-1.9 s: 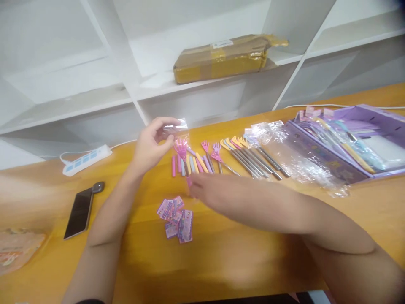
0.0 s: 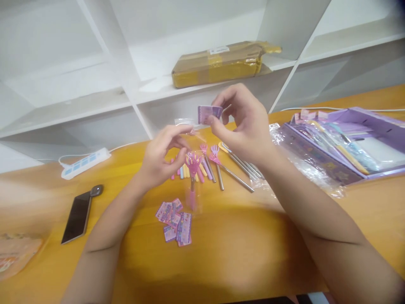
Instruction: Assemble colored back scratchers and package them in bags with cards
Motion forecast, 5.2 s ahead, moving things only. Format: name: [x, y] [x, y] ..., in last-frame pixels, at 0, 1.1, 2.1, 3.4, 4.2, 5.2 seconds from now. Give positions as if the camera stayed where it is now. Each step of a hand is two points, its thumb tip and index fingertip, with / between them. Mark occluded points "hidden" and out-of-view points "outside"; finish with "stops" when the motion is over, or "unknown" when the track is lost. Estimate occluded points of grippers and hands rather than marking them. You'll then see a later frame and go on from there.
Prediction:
purple printed card: [209, 115] [203, 113] [194, 133] [195, 143] [190, 140] [192, 147]
left hand: [187, 152]/[194, 129] [184, 158]/[190, 126] [181, 156]/[188, 124] [195, 164]/[193, 120] [194, 155]/[194, 149] [185, 154]/[196, 154]
right hand: [209, 116]/[211, 110] [205, 124]/[212, 108] [208, 128]/[193, 124] [204, 136]/[203, 139] [201, 145]/[202, 144] [210, 152]/[212, 155]

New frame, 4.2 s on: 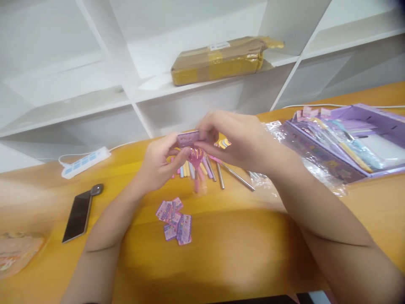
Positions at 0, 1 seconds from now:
left hand: [193, 154]/[194, 148] [185, 152]/[196, 153]
right hand: [200, 143]/[202, 142] [210, 150]/[212, 154]

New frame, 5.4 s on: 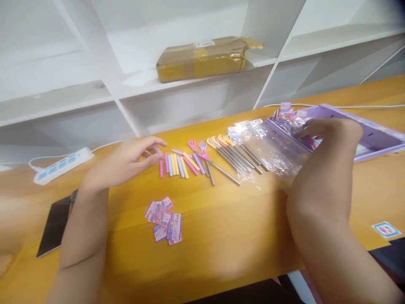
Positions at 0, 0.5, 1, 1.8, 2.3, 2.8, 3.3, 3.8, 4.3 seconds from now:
pink back scratcher in clear bag: [297, 127] [305, 131] [305, 131] [305, 131] [305, 131] [305, 131] hidden hidden hidden
pink handle sleeve: [161, 168] [161, 168] [161, 168] [158, 168] [148, 160] [155, 150] [150, 148] [147, 153] [139, 149]
telescopic rod with pink claw: [220, 169] [220, 169] [220, 169] [220, 169] [218, 166] [220, 167] [215, 108] [222, 99] [219, 98]
left hand: [165, 154]/[166, 151] [164, 153]/[164, 149] [158, 160]/[150, 164] [161, 168]/[151, 172] [156, 160]/[144, 166] [160, 151]/[154, 158] [161, 154]/[149, 156] [158, 154]/[145, 159] [160, 152]/[142, 157]

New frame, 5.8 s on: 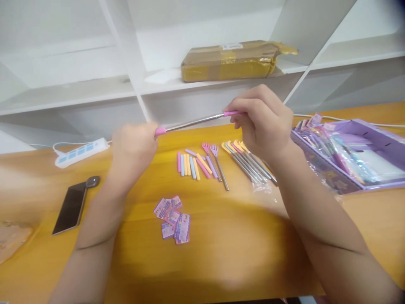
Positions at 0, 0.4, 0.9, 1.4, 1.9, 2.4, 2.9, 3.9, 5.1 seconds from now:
pink handle sleeve: [159, 131] [164, 134] [169, 137] [173, 137] [173, 139] [172, 139] [173, 139] [96, 118] [106, 116]
telescopic rod with pink claw: [206, 119] [201, 125] [195, 131] [195, 133] [193, 135] [191, 137] [194, 137] hidden [215, 97]
left hand: [151, 133]/[150, 143] [156, 134]/[152, 146] [162, 134]/[156, 149] [170, 132]/[162, 147] [167, 132]/[161, 148] [153, 139]/[157, 148] [160, 134]/[159, 146] [103, 116]/[92, 127] [107, 118]/[99, 125]
right hand: [239, 112]/[221, 115] [228, 120]/[211, 123] [215, 129]/[199, 127] [208, 129]/[199, 133] [208, 132]/[196, 134] [198, 145]/[197, 136] [199, 139]/[210, 142] unknown

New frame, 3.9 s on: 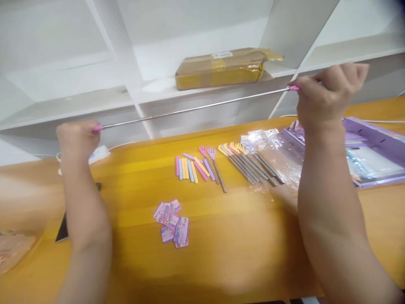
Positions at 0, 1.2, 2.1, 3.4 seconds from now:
pink handle sleeve: [97, 128] [106, 126] [117, 130] [171, 152]
telescopic rod with pink claw: hidden [210, 102] [194, 111] [183, 151]
left hand: [103, 126]/[93, 137] [107, 128]/[100, 135] [110, 131]/[114, 137] [157, 154]/[161, 161]

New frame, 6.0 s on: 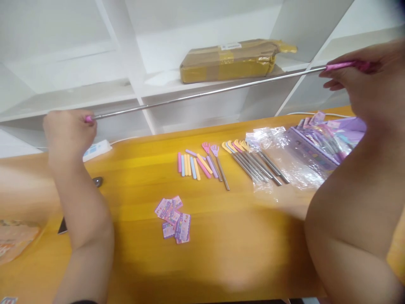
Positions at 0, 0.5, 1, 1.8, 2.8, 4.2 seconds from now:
pink handle sleeve: [89, 119] [91, 119] [133, 128] [171, 150] [174, 148] [86, 119]
telescopic rod with pink claw: hidden hidden [216, 102] [188, 148] [191, 145] [229, 86]
left hand: [87, 121]/[84, 131] [89, 118]/[89, 130] [130, 127]/[130, 136] [156, 151]/[159, 160] [158, 149]/[161, 159] [86, 115]/[78, 128]

